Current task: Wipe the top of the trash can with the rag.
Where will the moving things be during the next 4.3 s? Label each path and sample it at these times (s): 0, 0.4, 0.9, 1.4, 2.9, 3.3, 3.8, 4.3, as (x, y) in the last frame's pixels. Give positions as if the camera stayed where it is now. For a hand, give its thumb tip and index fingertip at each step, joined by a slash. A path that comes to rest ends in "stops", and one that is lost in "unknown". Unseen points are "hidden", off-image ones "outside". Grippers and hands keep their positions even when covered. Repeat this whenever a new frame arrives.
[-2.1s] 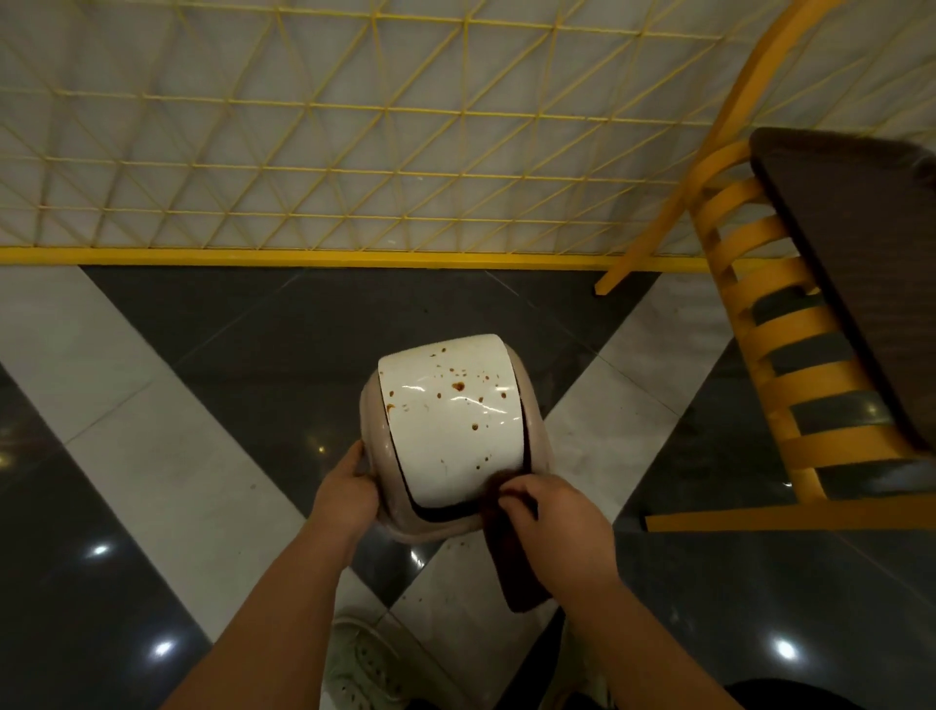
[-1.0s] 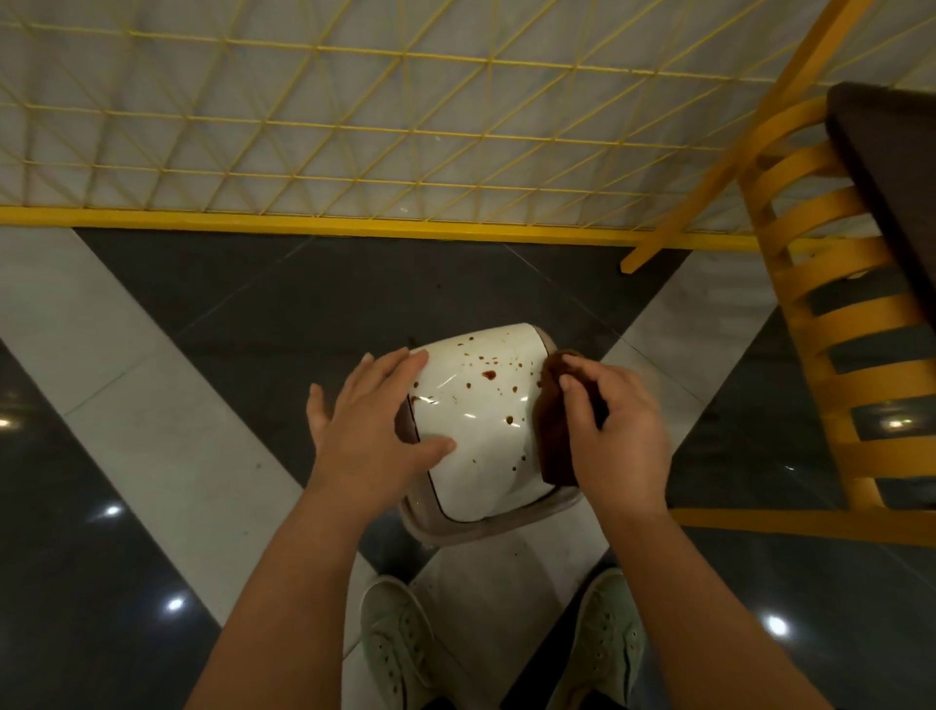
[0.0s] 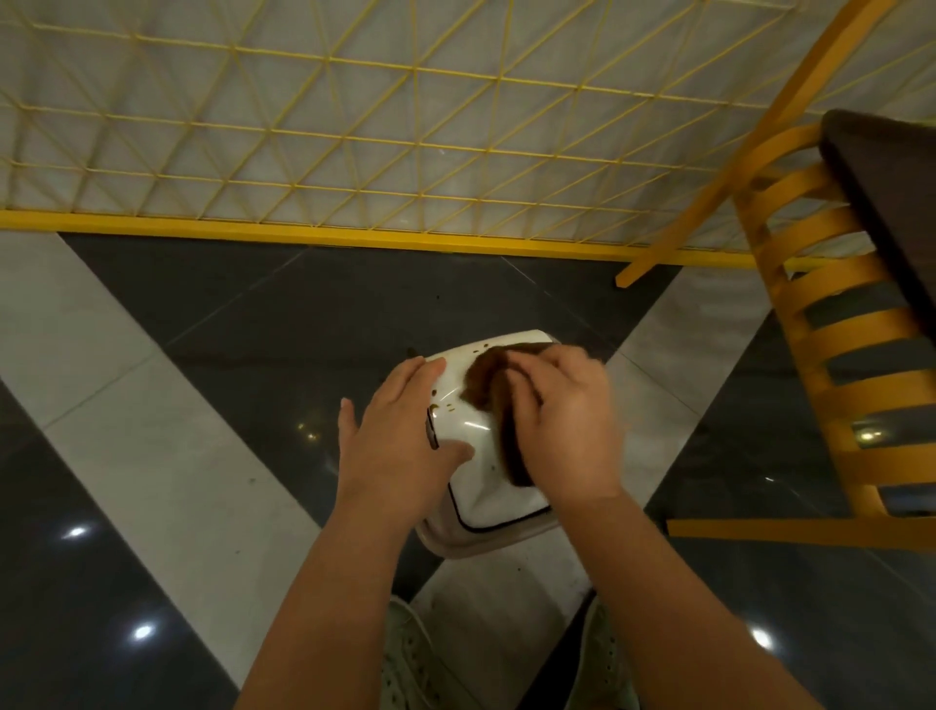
small beige trash can with white swing lid: (486, 441) (492, 442) (480, 440) (483, 445) (485, 441) (500, 434) (500, 427) (520, 414)
dark brown rag: (500, 395) (528, 379) (473, 375) (480, 388) (486, 380) (546, 384) (529, 395) (507, 442)
left hand: (470, 435)/(441, 347) (471, 439)/(440, 352) (466, 440)/(438, 351) (471, 449)/(448, 354) (470, 447)/(447, 354) (478, 441)/(442, 360) (467, 418)/(443, 359) (466, 398)/(440, 356)
right hand: (517, 371)/(512, 353) (543, 368)/(537, 341) (488, 400)/(479, 364) (499, 433)/(482, 391) (491, 427)/(494, 381) (558, 370)/(553, 341) (536, 400)/(528, 376) (516, 449)/(504, 427)

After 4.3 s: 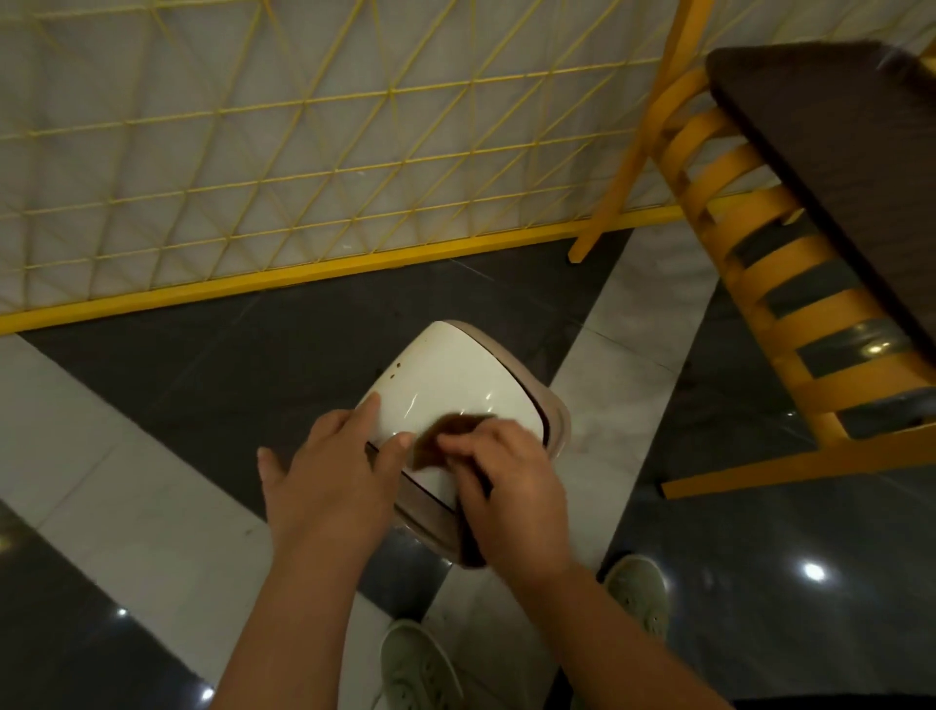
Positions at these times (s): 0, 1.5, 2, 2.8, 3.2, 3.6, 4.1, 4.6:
dark brown rag: (446, 454) (472, 511) (483, 503) (501, 444) (495, 450) (523, 489) (518, 493) (509, 523)
left hand: (396, 420)/(370, 382) (403, 427)/(371, 382) (406, 429)/(373, 383) (434, 435)/(377, 383) (429, 436)/(375, 381) stops
right hand: (455, 459)/(441, 439) (475, 504)/(465, 479) (503, 466)/(511, 426) (518, 426)/(512, 403) (509, 437)/(512, 397) (545, 561)/(525, 488) (517, 564)/(521, 461) (511, 580)/(509, 480)

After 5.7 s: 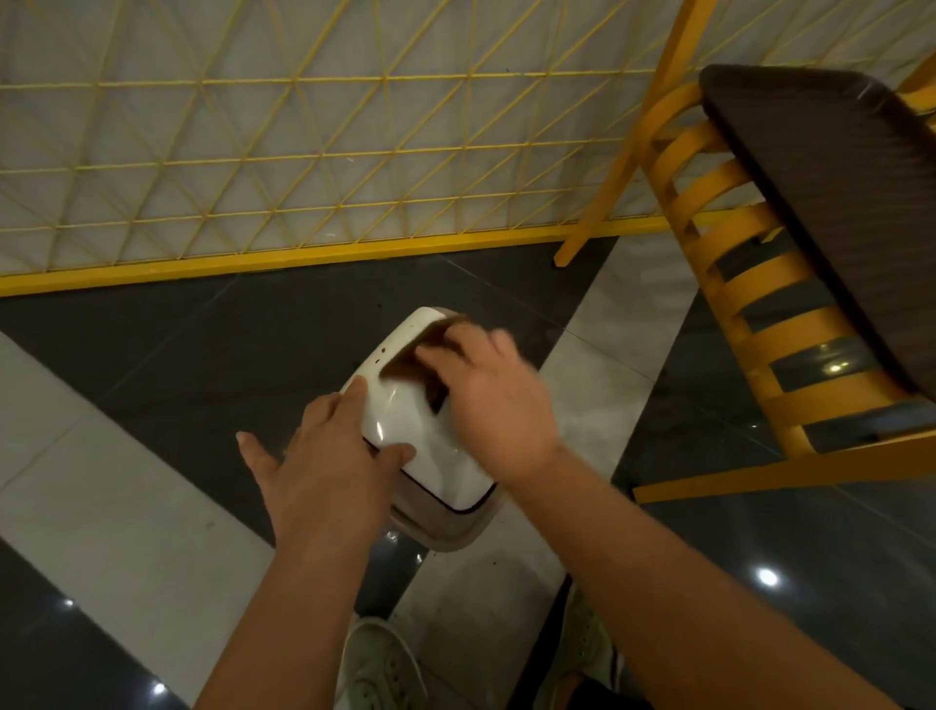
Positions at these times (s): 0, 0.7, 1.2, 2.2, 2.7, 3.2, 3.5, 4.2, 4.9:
small beige trash can with white swing lid: (434, 432) (423, 433) (429, 452) (371, 486) stops
dark brown rag: (421, 362) (514, 426) (511, 418) (455, 448) (484, 537) (515, 493) (498, 429) (455, 439) (467, 418)
left hand: (403, 429)/(355, 364) (381, 439)/(302, 346) (362, 423)/(301, 383) (417, 475)/(334, 362) stops
right hand: (446, 389)/(422, 338) (503, 389)/(499, 379) (513, 379)/(501, 369) (471, 459)/(452, 436) (496, 511)/(479, 486) (532, 442)/(515, 433) (537, 407)/(524, 373) (454, 464)/(445, 415) (472, 418)/(462, 392)

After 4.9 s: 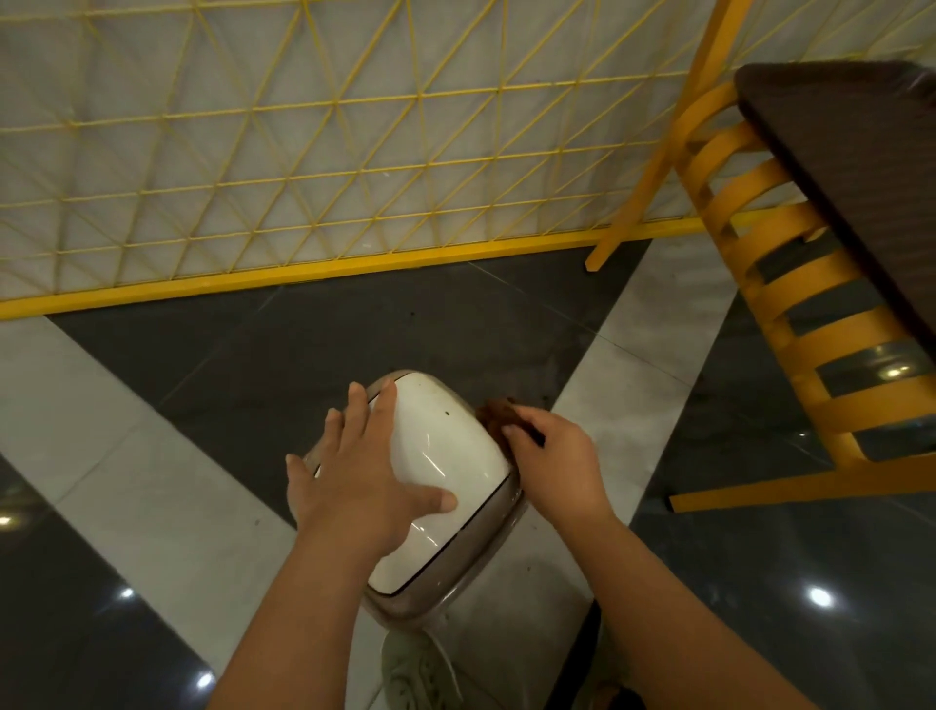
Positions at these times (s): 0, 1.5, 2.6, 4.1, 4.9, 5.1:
small beige trash can with white swing lid: (411, 490) (380, 491) (384, 489) (382, 486) (377, 494) (372, 495)
dark brown rag: (502, 425) (463, 462) (492, 467) (456, 455) (434, 518) (429, 467)
left hand: (452, 485)/(382, 371) (452, 511)/(352, 410) (446, 516)/(364, 398) (444, 504)/(366, 393) (409, 532)/(378, 407) (409, 536)/(378, 405)
right hand: (506, 424)/(496, 399) (462, 491)/(452, 452) (486, 486)/(476, 458) (459, 473)/(446, 441) (431, 570)/(413, 536) (431, 501)/(416, 473)

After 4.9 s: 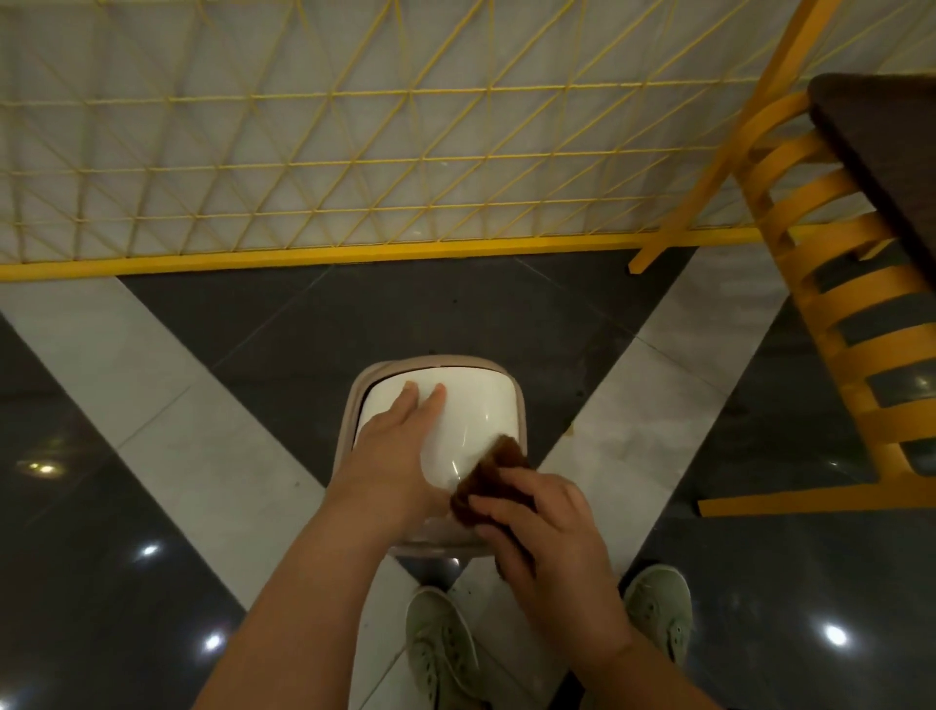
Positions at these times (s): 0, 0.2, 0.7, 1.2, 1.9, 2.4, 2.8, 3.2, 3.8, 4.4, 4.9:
small beige trash can with white swing lid: (433, 454) (429, 455) (428, 454) (435, 450) (437, 442) (430, 437) (428, 439) (423, 437) stops
dark brown rag: (488, 479) (485, 432) (481, 446) (490, 477) (550, 511) (498, 465) (485, 493) (480, 508) (476, 478) (484, 380) (489, 388)
left hand: (461, 492)/(438, 374) (460, 495)/(438, 374) (468, 486)/(440, 373) (463, 491)/(442, 371) (474, 477)/(435, 360) (463, 478)/(430, 359) (466, 476)/(432, 357) (468, 472)/(433, 355) (463, 464)/(436, 353) (476, 466)/(439, 351) (474, 462)/(439, 352)
right hand: (484, 525)/(468, 493) (485, 463)/(472, 437) (473, 483)/(460, 456) (484, 512)/(467, 485) (552, 500)/(556, 468) (492, 467)/(494, 439) (479, 488)/(478, 468) (477, 497)/(476, 481) (472, 476)/(467, 454) (475, 387)/(464, 368) (485, 399)/(474, 379)

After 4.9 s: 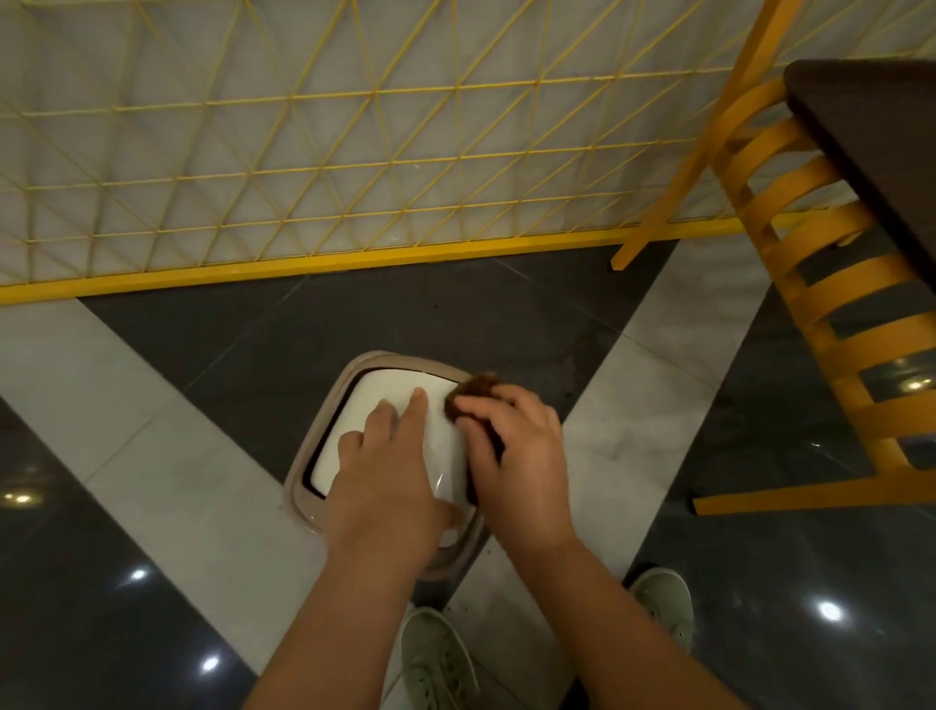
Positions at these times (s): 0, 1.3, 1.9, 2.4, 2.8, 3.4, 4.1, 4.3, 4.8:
small beige trash can with white swing lid: (396, 461) (371, 463) (368, 458) (341, 466) (338, 465) (403, 452) (434, 456) (441, 443) (444, 438)
dark brown rag: (471, 405) (478, 461) (408, 417) (464, 567) (479, 476) (493, 437) (517, 472) (533, 475) (518, 437)
left hand: (459, 485)/(416, 369) (412, 508)/(330, 449) (403, 494)/(348, 453) (317, 524)/(236, 433) (393, 474)/(256, 441) (430, 499)/(338, 377) (432, 517)/(374, 365) (425, 491)/(359, 354) (438, 498)/(382, 372)
right hand: (467, 418)/(455, 397) (459, 469)/(448, 441) (405, 462)/(392, 438) (437, 536)/(429, 524) (469, 445)/(462, 423) (485, 433)/(473, 409) (507, 469)/(493, 451) (523, 472)/(509, 452) (512, 432)/(502, 411)

